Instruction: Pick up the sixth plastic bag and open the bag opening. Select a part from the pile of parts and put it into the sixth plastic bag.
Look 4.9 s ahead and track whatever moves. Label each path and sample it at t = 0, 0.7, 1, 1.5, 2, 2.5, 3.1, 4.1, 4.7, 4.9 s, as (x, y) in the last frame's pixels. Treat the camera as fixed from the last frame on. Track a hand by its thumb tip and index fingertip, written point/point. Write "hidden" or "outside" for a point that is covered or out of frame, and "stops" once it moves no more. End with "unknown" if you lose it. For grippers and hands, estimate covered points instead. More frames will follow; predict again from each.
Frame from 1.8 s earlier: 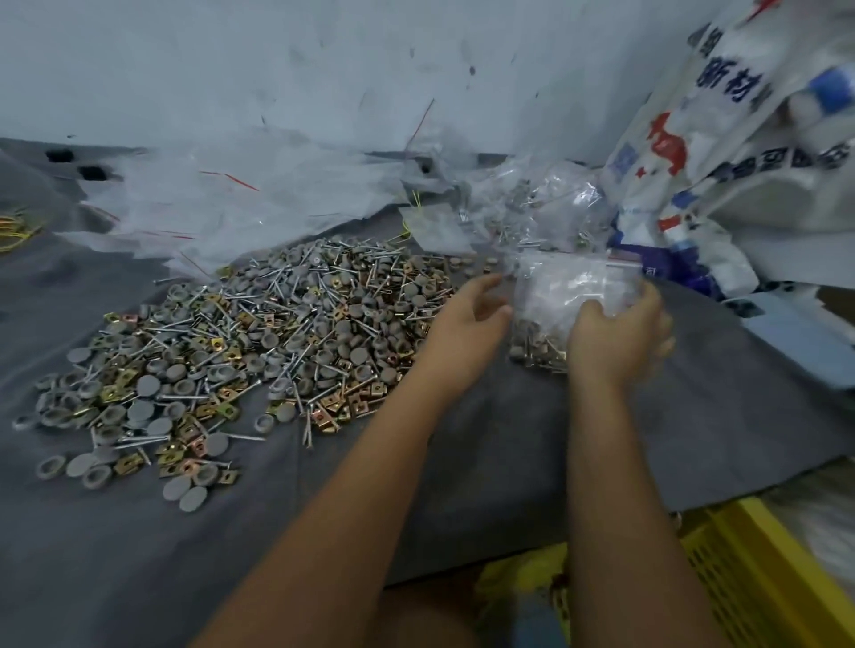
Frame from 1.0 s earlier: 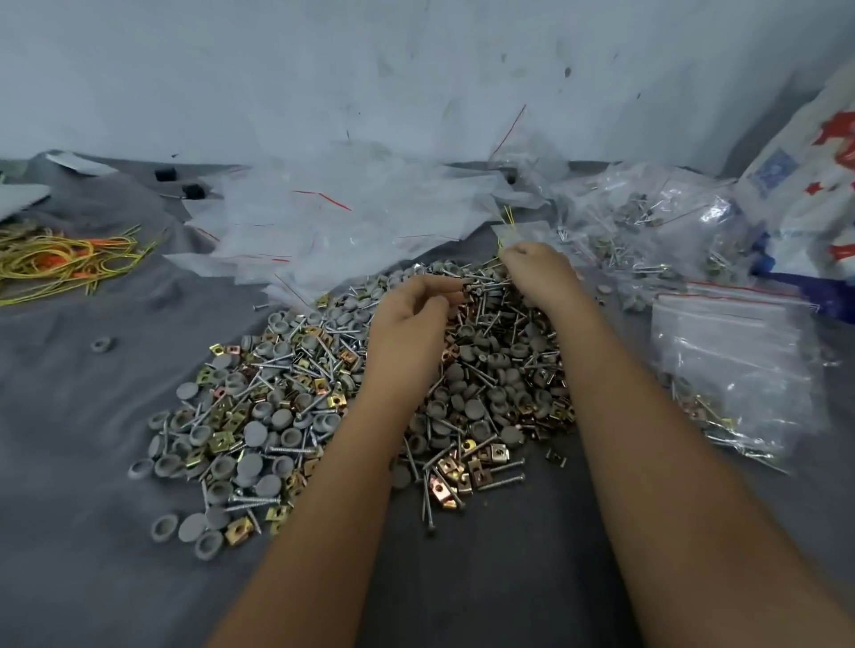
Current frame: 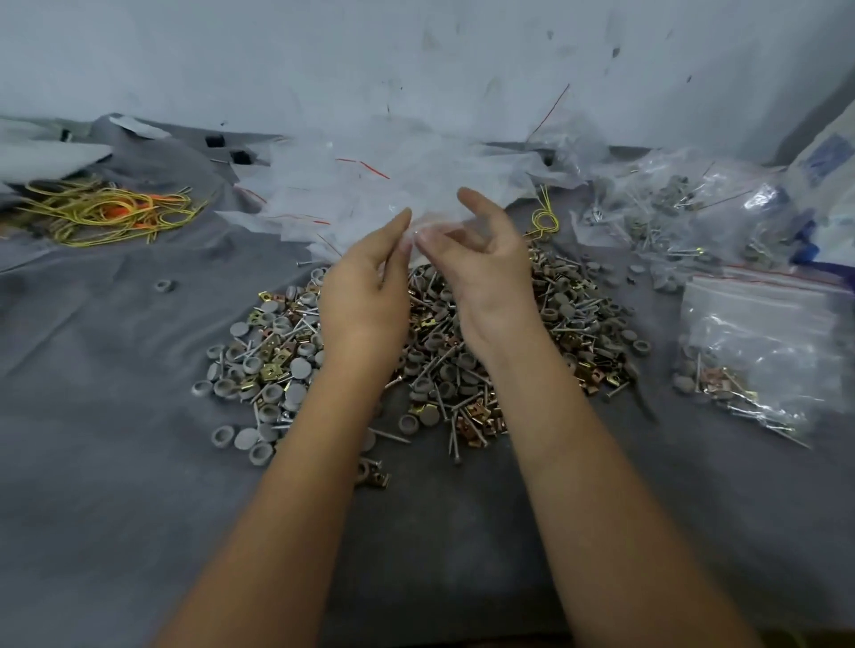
small clear zip bag: (425, 238) (426, 255) (432, 260) (399, 250) (396, 257) (407, 264) (379, 275) (396, 270) (403, 271) (402, 278)
left hand: (402, 238)/(404, 207) (403, 271)/(406, 273) (418, 268)/(434, 281) (359, 244)/(353, 250) (354, 234)/(369, 205) (357, 278)/(395, 222) (363, 280)/(358, 270) (388, 265)/(402, 265) (399, 267)/(418, 272) (385, 265)/(403, 267)
right hand: (421, 233)/(453, 196) (418, 268)/(405, 275) (448, 268)/(428, 275) (431, 272)/(430, 267) (409, 279)/(409, 264) (419, 274)/(427, 268) (411, 335)/(417, 324) (412, 300)/(402, 292) (413, 290)/(400, 276) (418, 281)/(408, 266)

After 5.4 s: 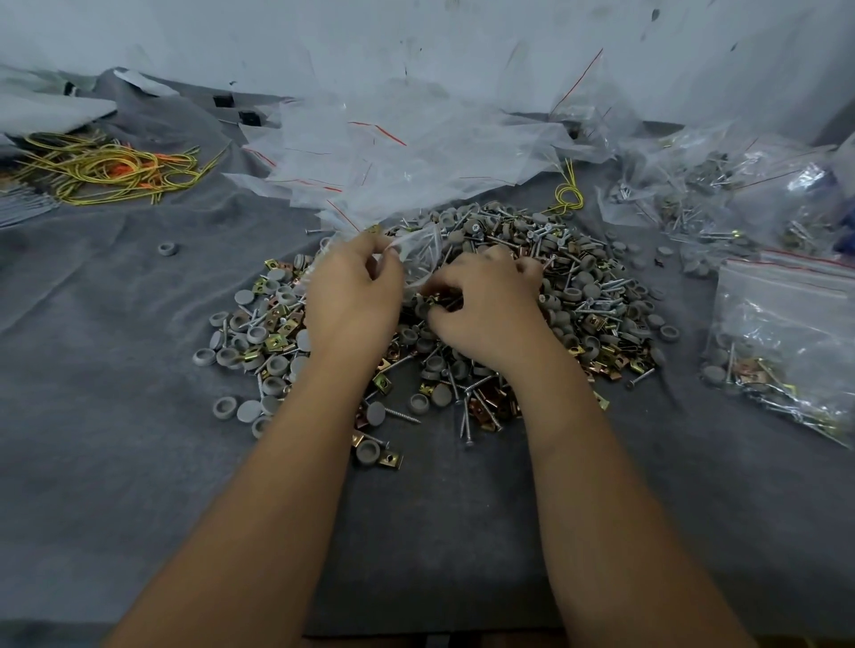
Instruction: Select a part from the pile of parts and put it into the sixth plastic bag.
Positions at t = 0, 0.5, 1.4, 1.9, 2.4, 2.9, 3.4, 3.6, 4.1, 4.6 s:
small clear zip bag: (406, 251) (409, 251) (427, 239) (410, 249) (405, 248) (408, 249) (416, 246) (428, 236) (420, 249) (402, 256)
left hand: (387, 246)/(401, 251) (393, 252)/(400, 250) (420, 240)/(441, 244) (379, 234)/(393, 257) (371, 239)/(389, 259) (375, 244)/(392, 264) (396, 228)/(417, 243) (412, 233)/(436, 238) (383, 249)/(404, 223) (378, 253)/(387, 234)
right hand: (426, 301)/(415, 295) (442, 274)/(436, 270) (424, 267)/(424, 262) (499, 236)/(483, 220) (458, 279)/(453, 273) (457, 245)/(458, 238) (428, 269)/(429, 259) (421, 272)/(430, 265) (427, 264)/(420, 244) (456, 291)/(441, 296)

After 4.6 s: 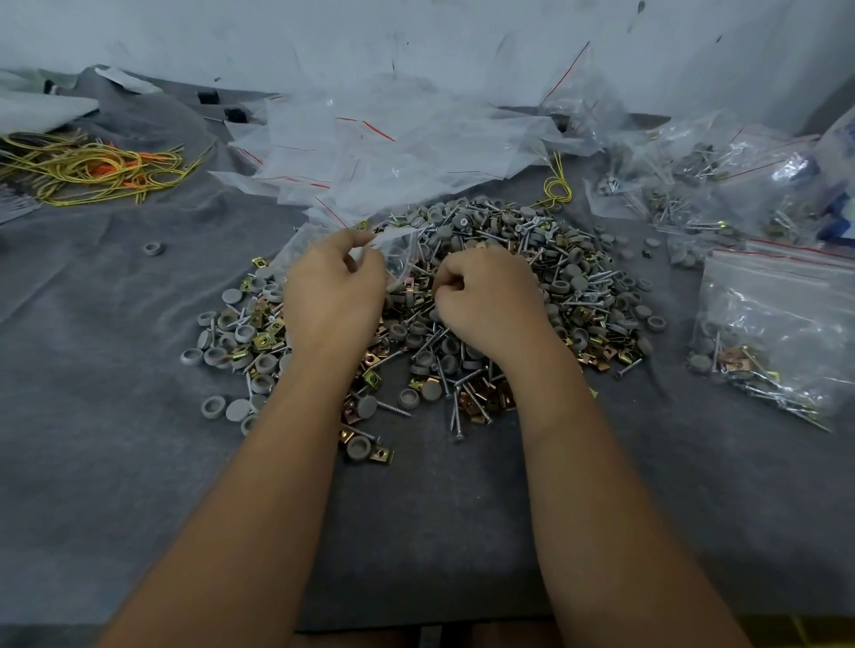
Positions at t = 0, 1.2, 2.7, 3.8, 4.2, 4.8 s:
small clear zip bag: (390, 251) (407, 250) (391, 243) (410, 247) (407, 258) (382, 248)
left hand: (365, 248)/(375, 229) (391, 242)/(412, 251) (372, 243)/(377, 279) (384, 232)/(401, 211) (404, 257)/(425, 246) (361, 243)/(372, 222)
right hand: (444, 286)/(430, 291) (426, 256)/(418, 245) (382, 305)/(397, 306) (415, 264)/(420, 266) (425, 254)/(410, 242) (427, 293)/(396, 289)

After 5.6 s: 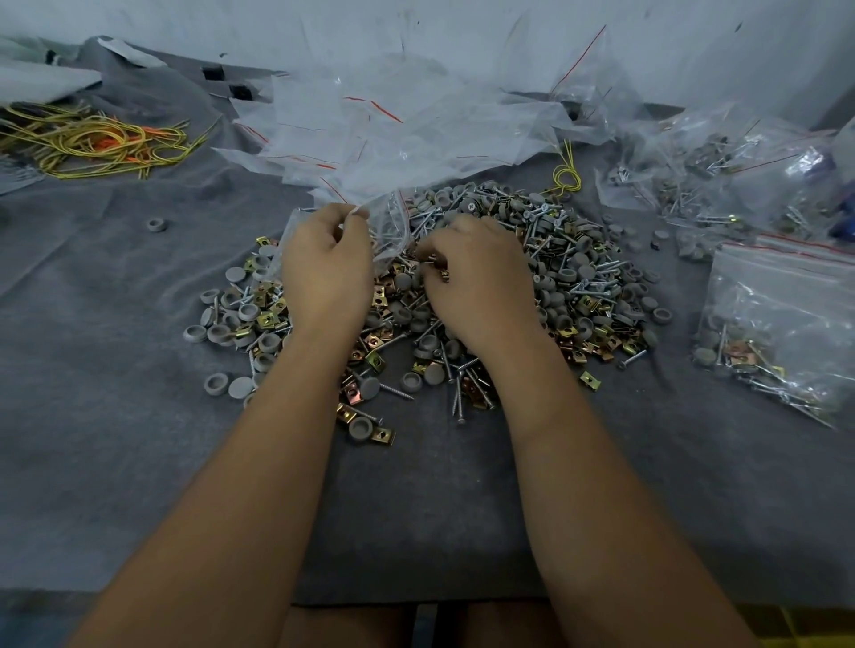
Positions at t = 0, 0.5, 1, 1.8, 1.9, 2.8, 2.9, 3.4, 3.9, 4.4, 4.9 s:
small clear zip bag: (381, 227) (381, 227) (383, 229) (401, 227) (403, 226) (404, 228) (390, 225) (385, 224) (391, 224) stops
brass clip nut: hidden hidden hidden hidden hidden hidden hidden hidden hidden (400, 263) (419, 238)
left hand: (350, 218)/(374, 212) (347, 217)/(369, 226) (350, 220)/(376, 229) (377, 223)/(397, 216) (381, 222)/(398, 216) (373, 233)/(391, 222) (354, 228)/(375, 217) (349, 227)/(368, 214) (359, 226)/(377, 221) (361, 228)/(379, 221) (370, 228)/(378, 207)
right hand: (425, 259)/(419, 242) (388, 307)/(376, 287) (411, 289)/(379, 282) (430, 242)/(423, 226) (429, 239)/(421, 226) (442, 240)/(434, 231) (449, 245)/(432, 237) (378, 305)/(386, 296) (392, 303)/(389, 297) (412, 265)/(390, 253) (426, 234)/(420, 219)

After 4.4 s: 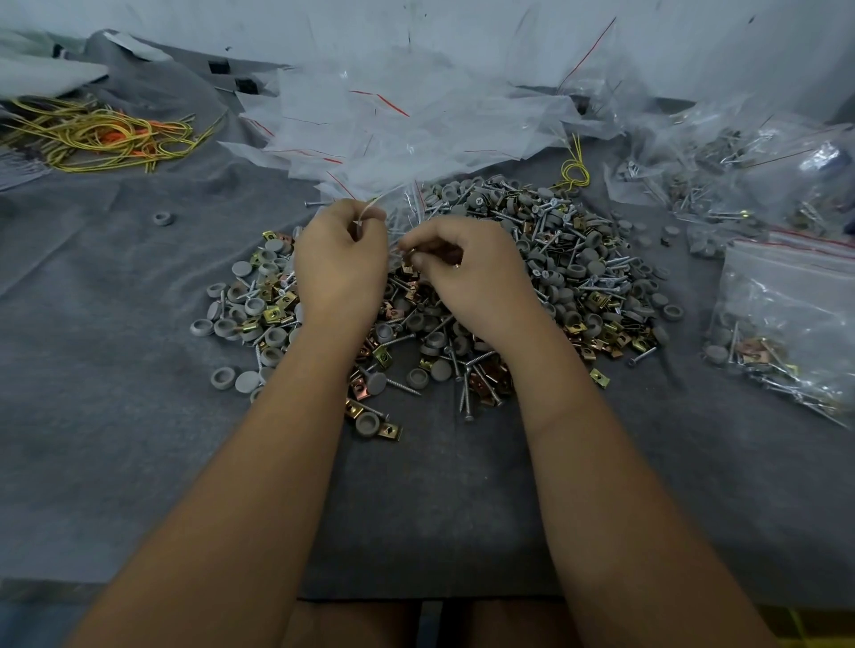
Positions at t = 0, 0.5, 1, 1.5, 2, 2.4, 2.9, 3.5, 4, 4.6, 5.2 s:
brass clip nut: (407, 258) (427, 233) (440, 216) (432, 213) hidden hidden hidden hidden hidden hidden hidden
left hand: (368, 222)/(387, 215) (377, 222)/(386, 201) (376, 217)/(384, 202) (381, 218)/(392, 208) (382, 217)/(402, 217) (352, 214)/(376, 205) (352, 215)/(376, 206) (359, 216)/(383, 209) (378, 211)/(395, 217) (396, 218)/(416, 222) (351, 209)/(377, 201)
right hand: (419, 259)/(398, 247) (434, 228)/(428, 213) (445, 224)/(437, 213) (439, 220)/(432, 202) (414, 239)/(412, 218) (478, 237)/(451, 221) (452, 262)/(440, 244) (452, 264)/(441, 259) (441, 237)/(436, 223) (431, 229)/(420, 215) (493, 235)/(472, 201)

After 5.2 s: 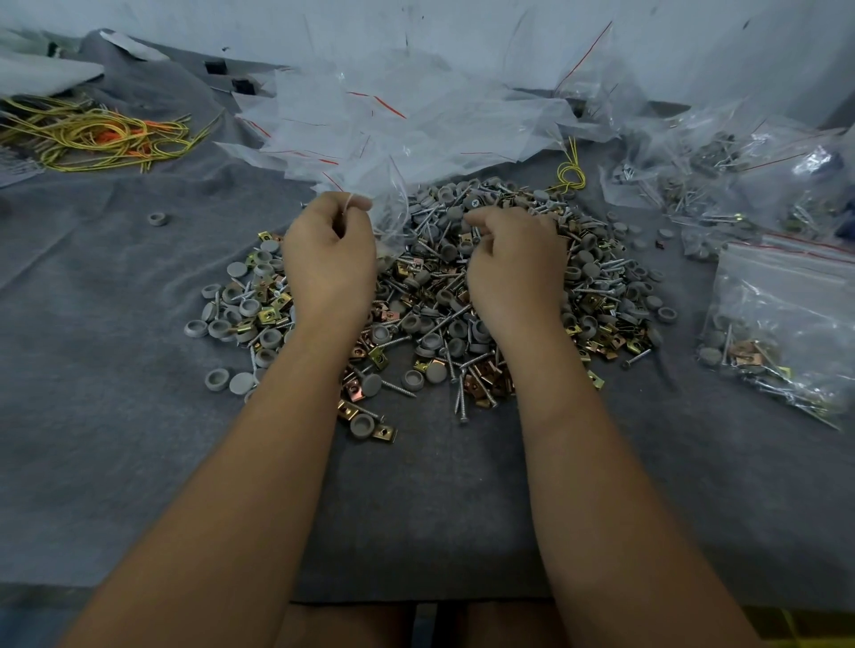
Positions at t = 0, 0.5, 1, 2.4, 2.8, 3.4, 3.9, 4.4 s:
small clear zip bag: (385, 211) (388, 214) (381, 211) (390, 216) (391, 217) (393, 219) (406, 219) (401, 223)
left hand: (346, 211)/(373, 203) (348, 215)/(373, 205) (342, 212)/(365, 205) (351, 216)/(373, 209) (352, 217)/(375, 211) (355, 217)/(377, 210) (384, 212)/(409, 218) (370, 212)/(397, 216)
right hand: (489, 237)/(468, 203) (458, 256)/(471, 232) (405, 273)/(395, 247) (405, 284)/(406, 277) (402, 295)/(400, 283) (434, 233)/(430, 234) (414, 237)/(411, 221) (445, 268)/(419, 273)

